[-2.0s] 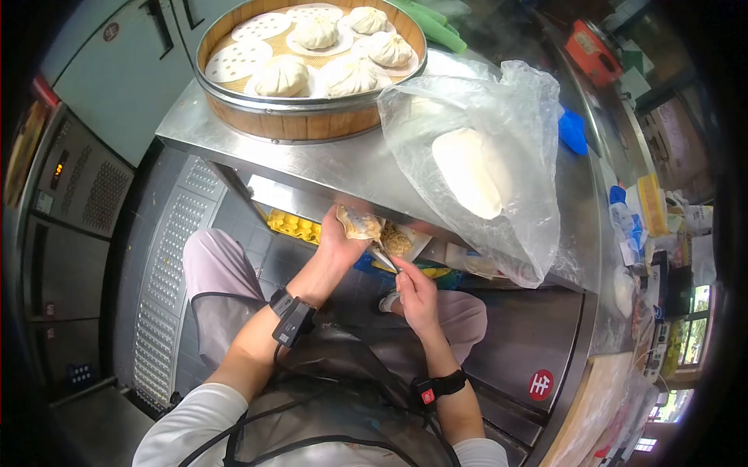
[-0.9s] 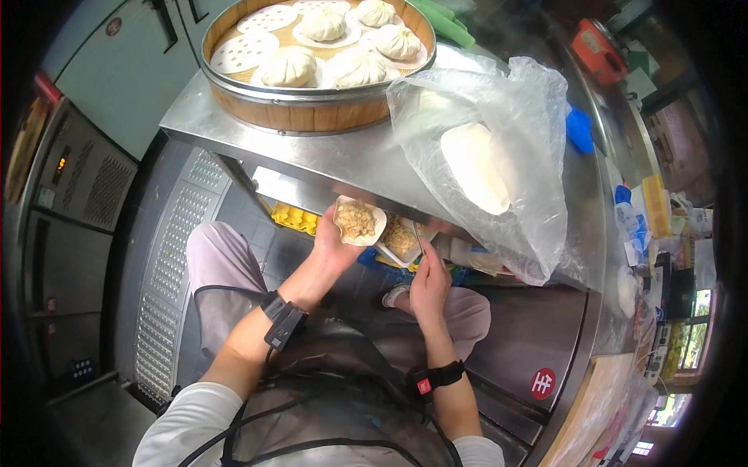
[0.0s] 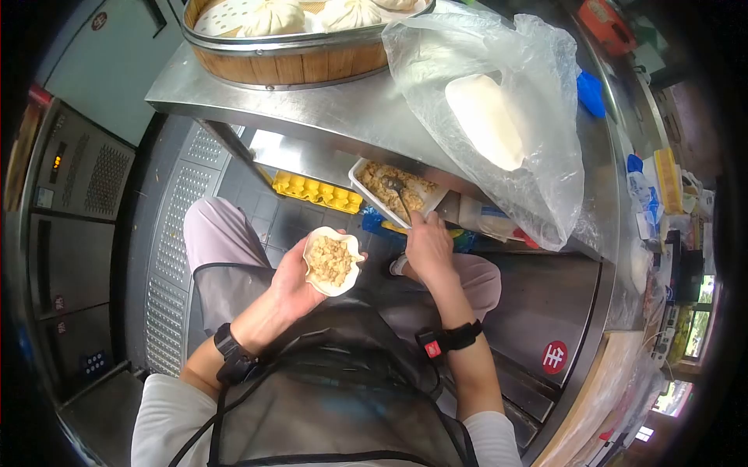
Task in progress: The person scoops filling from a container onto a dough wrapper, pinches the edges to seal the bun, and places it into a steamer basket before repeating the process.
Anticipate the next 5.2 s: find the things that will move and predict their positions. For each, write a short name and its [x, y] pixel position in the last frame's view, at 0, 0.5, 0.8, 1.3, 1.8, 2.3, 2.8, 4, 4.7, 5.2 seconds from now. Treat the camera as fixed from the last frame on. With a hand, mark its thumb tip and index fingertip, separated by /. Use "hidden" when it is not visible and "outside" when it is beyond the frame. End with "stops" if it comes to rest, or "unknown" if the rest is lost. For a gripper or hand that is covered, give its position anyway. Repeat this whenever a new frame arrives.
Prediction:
dough wrapper filled and pleated into a bun: [331, 262] [334, 229] [338, 213] [362, 212] [352, 209] [338, 207] hidden [338, 189] [333, 193] [329, 200]
metal spoon: [403, 203] [413, 198] [409, 208] [430, 205] [424, 202] [393, 203] [403, 206] [372, 204] [361, 212] [353, 217]
left hand: [313, 236]/[343, 231] [321, 207]/[342, 204] [317, 188]/[347, 190] [342, 184]/[369, 189] [338, 185]/[361, 187] [322, 184]/[344, 182] unknown
right hand: [411, 231]/[415, 219] [424, 205]/[415, 197] [430, 214]/[421, 209] [437, 230]/[435, 208] [437, 230]/[433, 203] [417, 211]/[408, 205] [425, 219]/[414, 212] [386, 251]/[384, 227] [386, 264]/[379, 240] [389, 266]/[377, 242]

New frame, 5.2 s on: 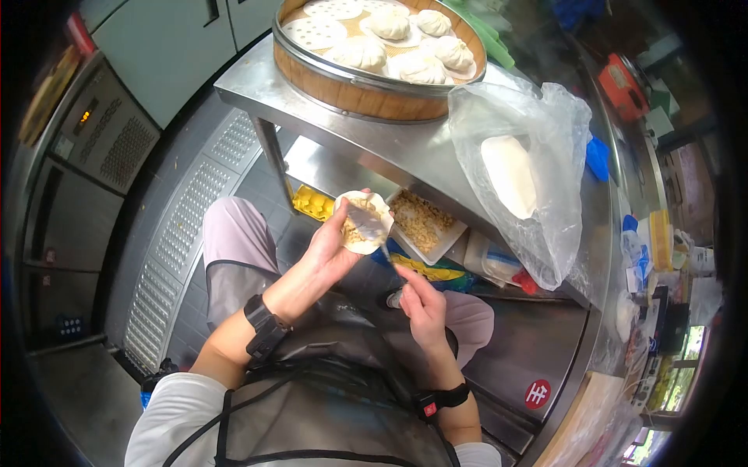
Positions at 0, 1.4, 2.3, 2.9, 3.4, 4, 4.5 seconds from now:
dough wrapper filled and pleated into a bun: [363, 222] [387, 294] [403, 325] [388, 331] [373, 297] [381, 297] [386, 300]
metal spoon: [381, 241] [428, 249] stops
left hand: [341, 196]/[369, 193] [402, 280]/[406, 281] [414, 300]/[418, 299] [404, 305]/[407, 300] [386, 292]/[394, 282] [392, 292]/[399, 285] [391, 298]/[400, 291]
right hand: [408, 288]/[400, 265] [414, 290]/[421, 287] [421, 314]/[434, 305] [408, 321]/[418, 312] [395, 311]/[404, 308] [396, 309]/[403, 307] [402, 307]/[413, 298]

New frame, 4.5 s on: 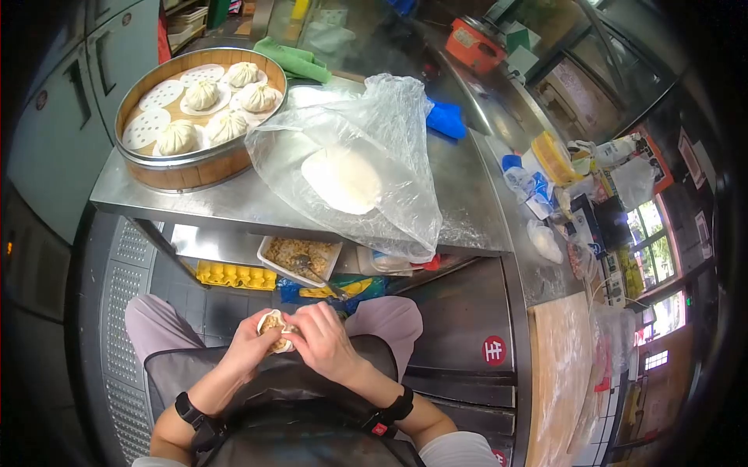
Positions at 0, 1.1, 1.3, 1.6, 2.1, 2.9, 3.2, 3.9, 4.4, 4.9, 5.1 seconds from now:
left hand: [282, 329]/[288, 320] [278, 321]/[288, 321] [277, 323]/[291, 324] [282, 331]/[296, 329] [286, 330]/[300, 318] [280, 312]/[289, 305] [284, 319]/[294, 312] [284, 312]/[297, 303] [280, 317]/[292, 305] [284, 321]/[296, 304] [280, 320]/[290, 303]

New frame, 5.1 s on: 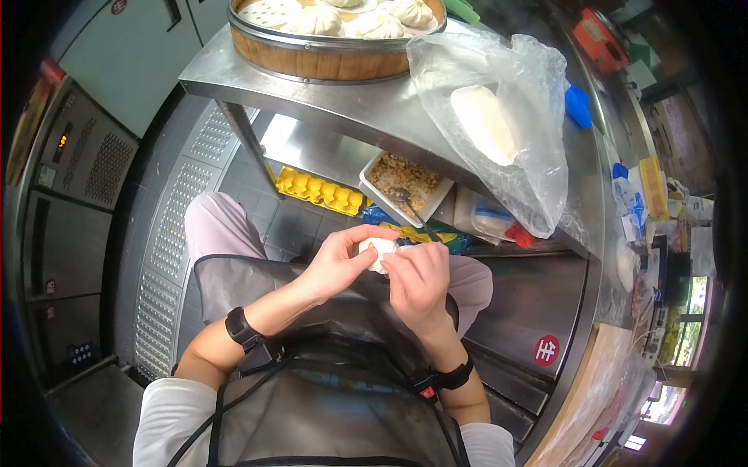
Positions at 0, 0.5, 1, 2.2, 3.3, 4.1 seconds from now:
dough wrapper filled and pleated into a bun: [379, 253] [379, 254] [365, 244] [359, 259] [349, 276] [377, 235]
left hand: [381, 252]/[396, 237] [381, 254]/[399, 244] [363, 211]/[384, 221] [368, 213]/[397, 242] [370, 209]/[387, 249] [380, 240]/[383, 232]
right hand: [389, 263]/[393, 258] [388, 262]/[390, 260] [377, 243]/[388, 232] [372, 263]/[371, 263] [364, 291]/[357, 281] [409, 209]/[375, 193]

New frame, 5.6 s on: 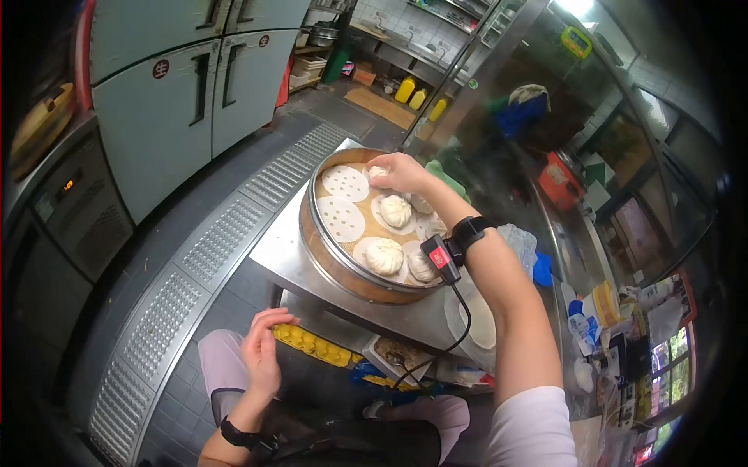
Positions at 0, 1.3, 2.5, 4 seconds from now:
left hand: [267, 329]/[287, 320] [289, 199]/[279, 192] [281, 198]/[276, 195] [360, 339]/[363, 321]
right hand: [370, 182]/[370, 169] [546, 370]/[554, 351] [554, 367]/[558, 347] [484, 331]/[484, 332]

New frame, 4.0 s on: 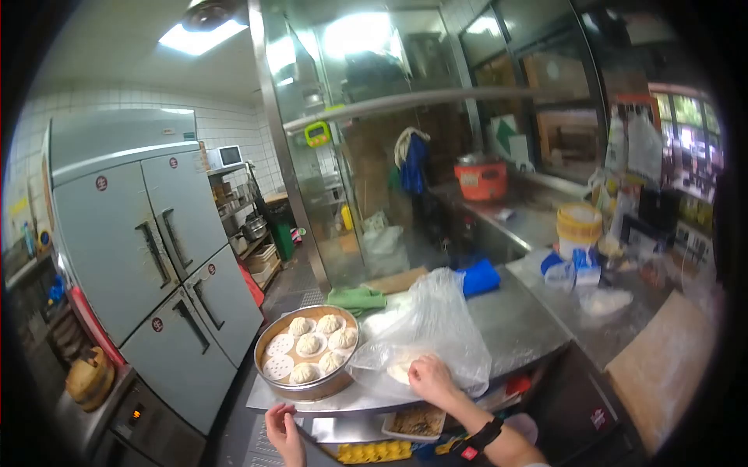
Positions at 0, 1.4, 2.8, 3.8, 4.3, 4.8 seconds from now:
round dough wrapper: [404, 368] [390, 456] [381, 444] [378, 437] [400, 424] [395, 427]
left hand: [284, 416]/[282, 407] [351, 437]/[382, 426] [368, 435]/[381, 428] [363, 428]/[375, 421] [372, 409]/[389, 400] [372, 417]/[385, 407]
right hand: [413, 374]/[415, 374] [409, 444]/[388, 444] [436, 418]/[431, 413] [437, 423]/[429, 422] [425, 434]/[413, 424] [425, 434]/[409, 426]

